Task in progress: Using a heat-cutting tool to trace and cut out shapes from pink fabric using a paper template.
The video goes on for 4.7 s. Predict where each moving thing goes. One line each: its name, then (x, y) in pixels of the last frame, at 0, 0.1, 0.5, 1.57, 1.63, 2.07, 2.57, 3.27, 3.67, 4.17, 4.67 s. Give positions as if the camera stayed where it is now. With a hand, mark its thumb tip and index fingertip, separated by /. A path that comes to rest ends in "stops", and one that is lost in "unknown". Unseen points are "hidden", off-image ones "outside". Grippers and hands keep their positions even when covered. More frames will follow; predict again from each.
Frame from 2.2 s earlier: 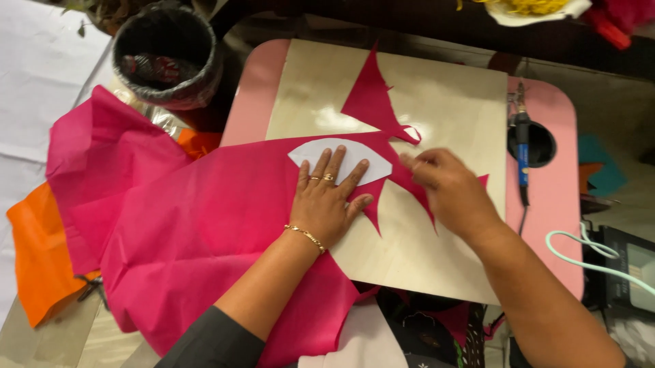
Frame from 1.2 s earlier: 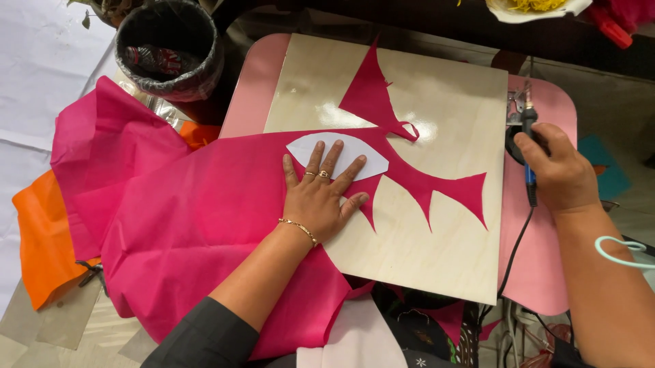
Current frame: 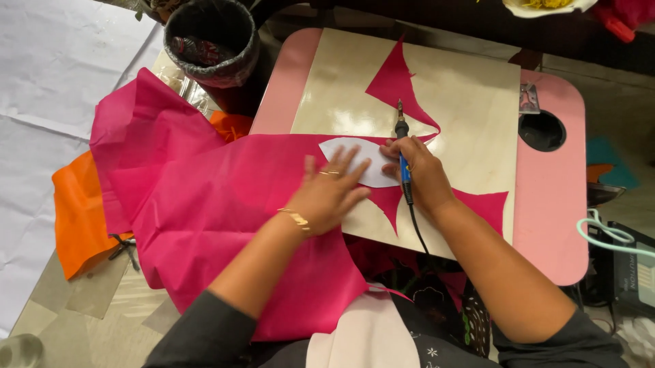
blue and black soldering iron: (403, 151) (404, 151) (423, 154) (435, 160) (439, 162) (443, 163) (440, 166) (441, 163) (491, 163) (505, 156) (516, 165)
large pink fabric sheet: (256, 215) (256, 215) (273, 206) (286, 204) (284, 207) (281, 215) (220, 135) (254, 135) stops
white petal-shaped paper template: (360, 162) (362, 161) (379, 164) (396, 163) (398, 165) (401, 167) (399, 167) (401, 164) (410, 169) stops
left hand: (370, 191)/(371, 161) (317, 173)/(309, 141) (258, 153)/(243, 151) (301, 142)/(274, 114) (267, 142)/(227, 124) (215, 213)/(164, 235) (35, 2)/outside (418, 171)/(402, 139) (414, 175)/(396, 135) (415, 177)/(398, 143) (410, 179)/(402, 149)
right hand: (385, 168)/(390, 157) (387, 168)/(392, 160) (402, 175)/(409, 164) (410, 180)/(419, 168) (414, 182)/(423, 170) (416, 185)/(427, 177) (427, 185)/(423, 165) (422, 178)/(424, 169) (462, 173)/(469, 171) (479, 169)/(484, 170) (511, 187)/(508, 165)

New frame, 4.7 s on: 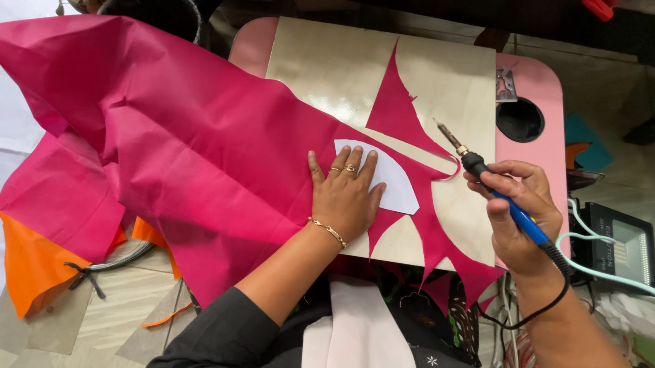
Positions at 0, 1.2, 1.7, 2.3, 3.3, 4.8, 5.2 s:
blue and black soldering iron: (493, 185) (423, 119) (462, 130) (490, 206) (460, 205) (411, 130) (409, 128)
left hand: (383, 188)/(372, 154) (385, 191)/(365, 154) (387, 196)/(365, 152) (390, 195)/(367, 152) (392, 196)/(381, 168) (394, 198)/(358, 156) (394, 198)/(357, 156)
right hand: (489, 205)/(484, 178) (410, 120)/(411, 112) (452, 131)/(453, 123) (469, 207)/(481, 193) (428, 215)/(451, 197) (399, 137)/(398, 126) (398, 135)/(397, 124)

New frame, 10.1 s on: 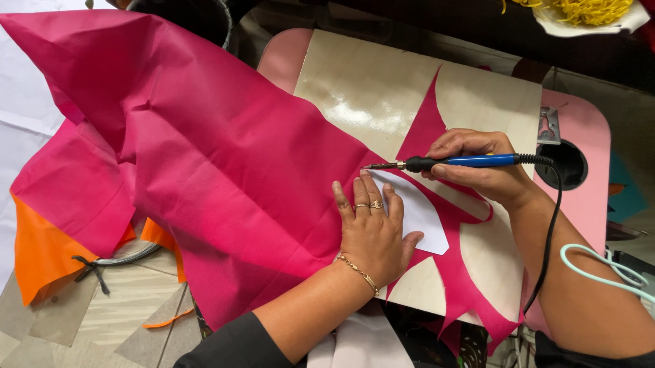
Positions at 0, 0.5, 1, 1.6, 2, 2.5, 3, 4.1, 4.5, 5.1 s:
blue and black soldering iron: (444, 163) (442, 162) (451, 162) (462, 165) (467, 167) (473, 171) (479, 176) (490, 192) (493, 198) (499, 209)
left hand: (420, 238)/(387, 190) (421, 238)/(387, 190) (421, 238)/(387, 190) (420, 235)/(388, 185) (420, 234)/(388, 185) (419, 234)/(391, 188) (419, 234)/(394, 182) (420, 234)/(399, 184) (419, 235)/(404, 188) (418, 236)/(406, 188)
right hand: (429, 172)/(429, 159) (428, 172)/(426, 160) (435, 173)/(436, 161) (453, 174)/(450, 163) (459, 176)/(456, 165) (466, 181)/(464, 168) (471, 185)/(469, 171) (478, 203)/(478, 189) (481, 209)/(480, 194) (485, 217)/(488, 205)

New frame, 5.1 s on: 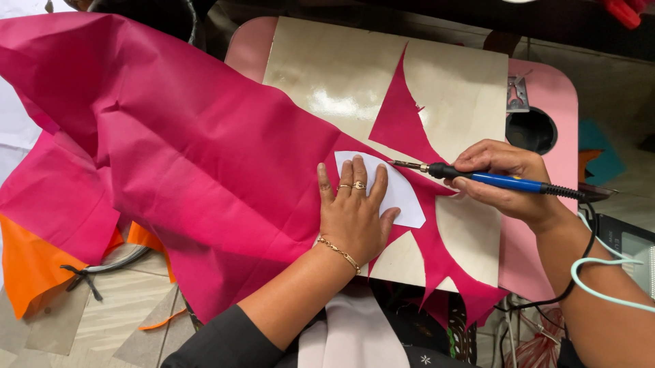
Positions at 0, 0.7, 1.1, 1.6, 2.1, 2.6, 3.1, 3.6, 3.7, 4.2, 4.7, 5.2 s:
blue and black soldering iron: (468, 177) (466, 203) (466, 211) (469, 212) (472, 218) (475, 225) (476, 231) (478, 235) (478, 236) (479, 242) (479, 248) (479, 250)
left hand: (396, 212)/(380, 167) (396, 211)/(382, 168) (396, 212)/(382, 168) (395, 212)/(390, 176) (396, 211)/(391, 175) (395, 211)/(393, 176) (395, 212)/(397, 179) (395, 212)/(398, 179) (395, 211)/(399, 180) stops
right hand: (455, 187)/(457, 174) (450, 209)/(453, 194) (452, 217)/(455, 203) (454, 218)/(457, 204) (457, 225)/(460, 211) (460, 231)/(464, 217) (463, 237)/(466, 224) (465, 240)/(468, 229) (465, 241)/(468, 229) (466, 246)/(471, 234) (466, 252)/(470, 240) (470, 246)/(471, 247)

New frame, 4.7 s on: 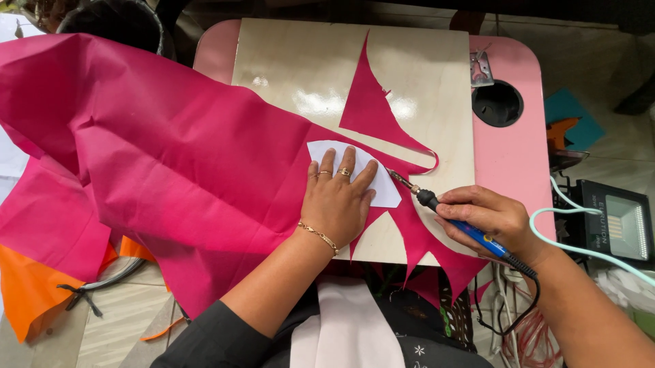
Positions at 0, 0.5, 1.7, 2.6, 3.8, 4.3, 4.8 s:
blue and black soldering iron: (449, 217) (448, 219) (450, 229) (451, 236) (451, 246) (452, 249) (454, 253)
left hand: (370, 194)/(372, 163) (374, 194)/(373, 168) (377, 196)/(379, 175) stops
right hand: (437, 222)/(439, 210) (440, 216)/(441, 217) (442, 227)/(443, 227) (444, 233)/(444, 234) (445, 243)/(444, 244) (447, 248)/(446, 248) (449, 251)/(448, 253)

